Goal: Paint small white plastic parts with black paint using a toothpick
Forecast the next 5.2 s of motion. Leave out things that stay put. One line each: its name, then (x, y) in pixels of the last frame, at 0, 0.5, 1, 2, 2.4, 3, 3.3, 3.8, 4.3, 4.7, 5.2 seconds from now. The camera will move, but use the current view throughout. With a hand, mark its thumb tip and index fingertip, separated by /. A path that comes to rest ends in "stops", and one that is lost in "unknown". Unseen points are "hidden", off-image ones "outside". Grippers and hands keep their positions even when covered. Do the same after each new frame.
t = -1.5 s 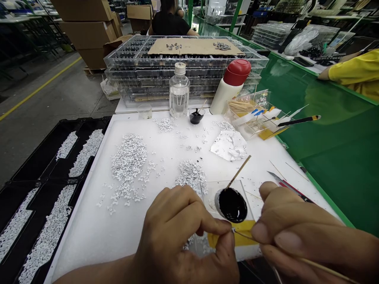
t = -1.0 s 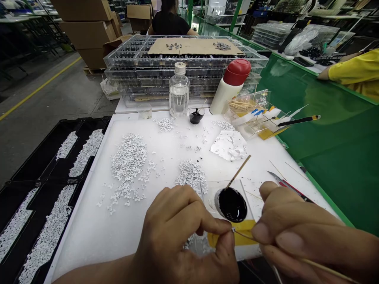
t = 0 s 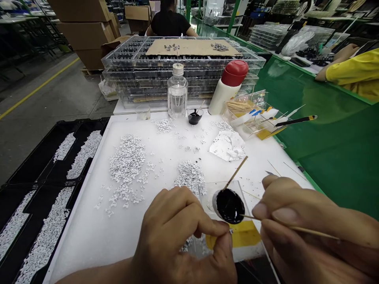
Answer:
thin wooden toothpick applicator: (291, 227) (272, 220) (296, 242) (290, 254) (286, 253) (297, 243) (274, 224) (273, 223) (289, 260) (288, 259) (290, 256)
right hand: (249, 224)/(262, 216) (238, 222)/(248, 213) (248, 236)/(266, 232) (250, 259)/(281, 240) (241, 251)/(259, 241) (242, 241)/(262, 234) (238, 222)/(248, 217) (239, 226)/(251, 224) (244, 252)/(271, 249) (231, 254)/(261, 245) (239, 253)/(269, 239)

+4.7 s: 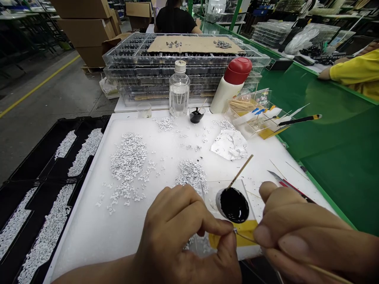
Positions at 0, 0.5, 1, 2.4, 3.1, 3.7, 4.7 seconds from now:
thin wooden toothpick applicator: (296, 260) (297, 256) (302, 250) (294, 253) (293, 252) (294, 253) (314, 248)
right hand: (235, 253)/(270, 245) (243, 252)/(277, 239) (241, 248)/(271, 240) (243, 247)/(258, 237) (237, 246)/(260, 245) (237, 235)/(265, 252) (247, 242)/(278, 234)

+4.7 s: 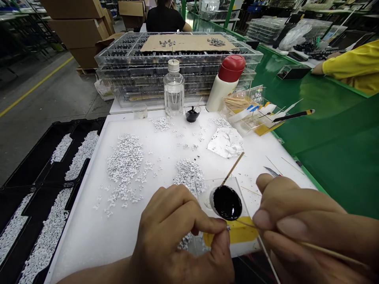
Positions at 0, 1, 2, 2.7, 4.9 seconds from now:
thin wooden toothpick applicator: (302, 243) (298, 250) (284, 247) (282, 246) (334, 250)
right hand: (240, 239)/(267, 231) (243, 240)/(258, 241) (235, 243)/(245, 243) (234, 238)/(247, 239) (304, 246)/(301, 239)

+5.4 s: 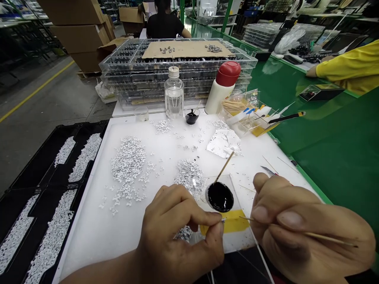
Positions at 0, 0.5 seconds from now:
thin wooden toothpick applicator: (301, 232) (293, 230)
right hand: (266, 223)/(269, 217) (267, 231)/(277, 220)

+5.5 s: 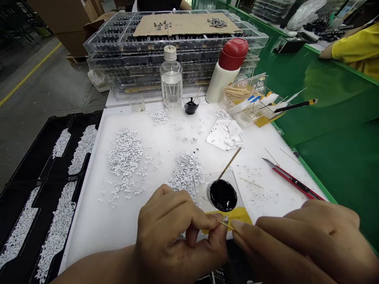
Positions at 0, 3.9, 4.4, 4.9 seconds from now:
small white plastic part: hidden hidden (249, 248) (233, 228)
left hand: (199, 209)/(206, 235) (144, 216)/(146, 228) (252, 232)/(234, 240) (222, 217)/(220, 231)

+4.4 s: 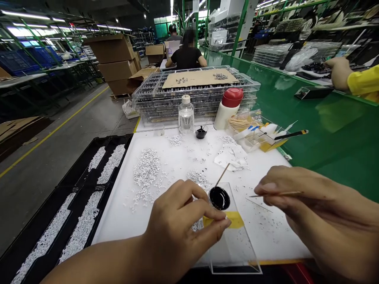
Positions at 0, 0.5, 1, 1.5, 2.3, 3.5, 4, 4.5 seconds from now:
thin wooden toothpick applicator: hidden hidden (251, 198) (245, 196) (240, 195) (248, 216) (248, 216) (245, 215)
small white plastic part: (227, 218) (222, 213) stops
left hand: (229, 207)/(220, 215) (216, 206)/(214, 215) (206, 206)/(211, 213) (203, 202)/(210, 214) (202, 203)/(208, 219) (204, 205)/(210, 214) stops

